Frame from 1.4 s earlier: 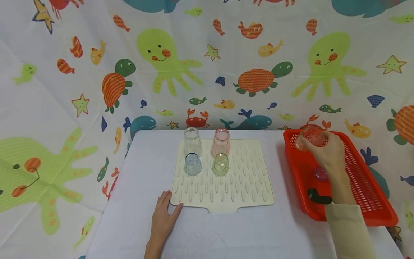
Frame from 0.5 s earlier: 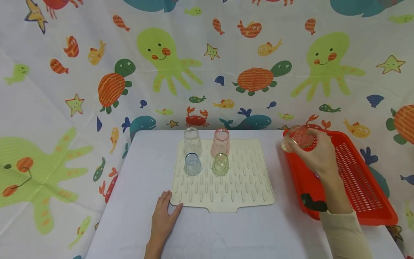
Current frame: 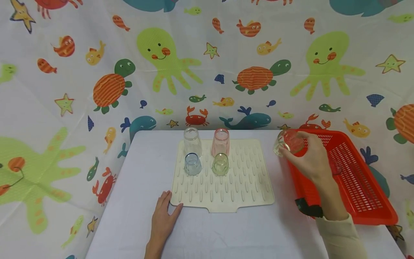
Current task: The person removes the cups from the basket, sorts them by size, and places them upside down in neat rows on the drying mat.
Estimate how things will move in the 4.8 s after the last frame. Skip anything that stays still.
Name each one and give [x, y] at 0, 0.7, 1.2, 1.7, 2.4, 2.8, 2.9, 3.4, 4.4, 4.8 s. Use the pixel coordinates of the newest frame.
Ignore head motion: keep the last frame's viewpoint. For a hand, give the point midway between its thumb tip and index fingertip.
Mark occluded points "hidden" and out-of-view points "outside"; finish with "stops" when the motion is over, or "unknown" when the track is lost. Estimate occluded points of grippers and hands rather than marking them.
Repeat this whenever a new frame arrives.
large green transparent cup: [289, 143] [277, 151] [267, 160] [254, 170] [246, 175] [241, 178] [239, 178] [230, 185] [228, 188] [227, 189]
right hand: [287, 141] [273, 152] [263, 162] [250, 171] [242, 177] [236, 180] [234, 181] [225, 187] [223, 190] [224, 191]

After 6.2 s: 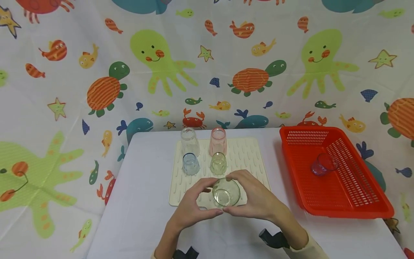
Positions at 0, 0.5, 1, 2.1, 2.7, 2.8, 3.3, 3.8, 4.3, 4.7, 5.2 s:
large green transparent cup: [226, 193] [225, 196] [222, 198] [218, 193] [218, 199] [216, 200] [204, 201] [201, 194] [199, 186] [195, 183] [192, 180]
left hand: [218, 196] [219, 198] [220, 201] [214, 194] [204, 203] [203, 205] [199, 208] [186, 205] [173, 201] stops
right hand: [221, 195] [218, 201] [218, 204] [215, 202] [221, 200] [219, 200] [208, 197] [200, 189] [196, 180] [191, 177] [187, 176]

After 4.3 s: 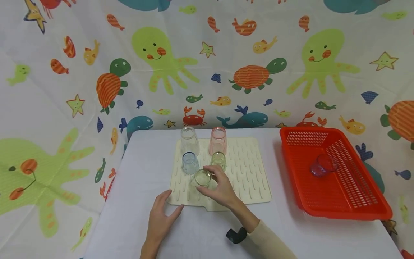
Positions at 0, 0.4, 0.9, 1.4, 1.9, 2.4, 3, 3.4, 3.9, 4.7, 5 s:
large green transparent cup: [199, 185] [195, 182] [192, 180] stops
right hand: [196, 179] [192, 176] [187, 175] [184, 176] [184, 177] [185, 176] [190, 169] [201, 163] [214, 156] [235, 148] [248, 144]

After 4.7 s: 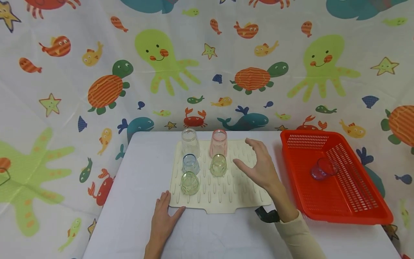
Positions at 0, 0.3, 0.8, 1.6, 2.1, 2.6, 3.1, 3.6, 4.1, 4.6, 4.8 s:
right hand: [237, 151] [250, 147] [281, 142] [321, 146] [331, 149] [331, 154] [327, 162] [324, 169] [324, 172] [327, 166] [332, 161]

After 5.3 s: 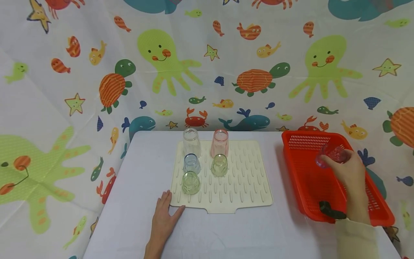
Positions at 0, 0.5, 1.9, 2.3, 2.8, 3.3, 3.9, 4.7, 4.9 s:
large blue transparent cup: [332, 155] [332, 150] [293, 155] [283, 158] [274, 161] [266, 165] [258, 168] [243, 178] [239, 183]
right hand: [333, 154] [330, 149] [292, 154] [282, 157] [271, 161] [263, 167] [255, 170] [239, 180] [235, 185]

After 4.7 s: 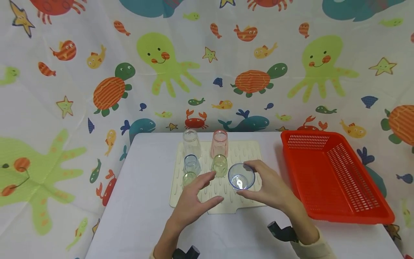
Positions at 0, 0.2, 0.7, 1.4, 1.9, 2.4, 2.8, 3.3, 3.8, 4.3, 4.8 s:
large blue transparent cup: [241, 177] [238, 182] [233, 189] [232, 192] [231, 189] [228, 186] [226, 186] [225, 186] [229, 189] [230, 191] [232, 185]
left hand: [216, 185] [223, 186] [229, 190] [230, 195] [229, 191] [227, 186] [225, 186] [221, 186] [217, 190] [220, 198] [207, 198]
right hand: [238, 180] [234, 184] [229, 192] [227, 196] [225, 195] [220, 194] [221, 195] [227, 194] [234, 191] [236, 188] [237, 183]

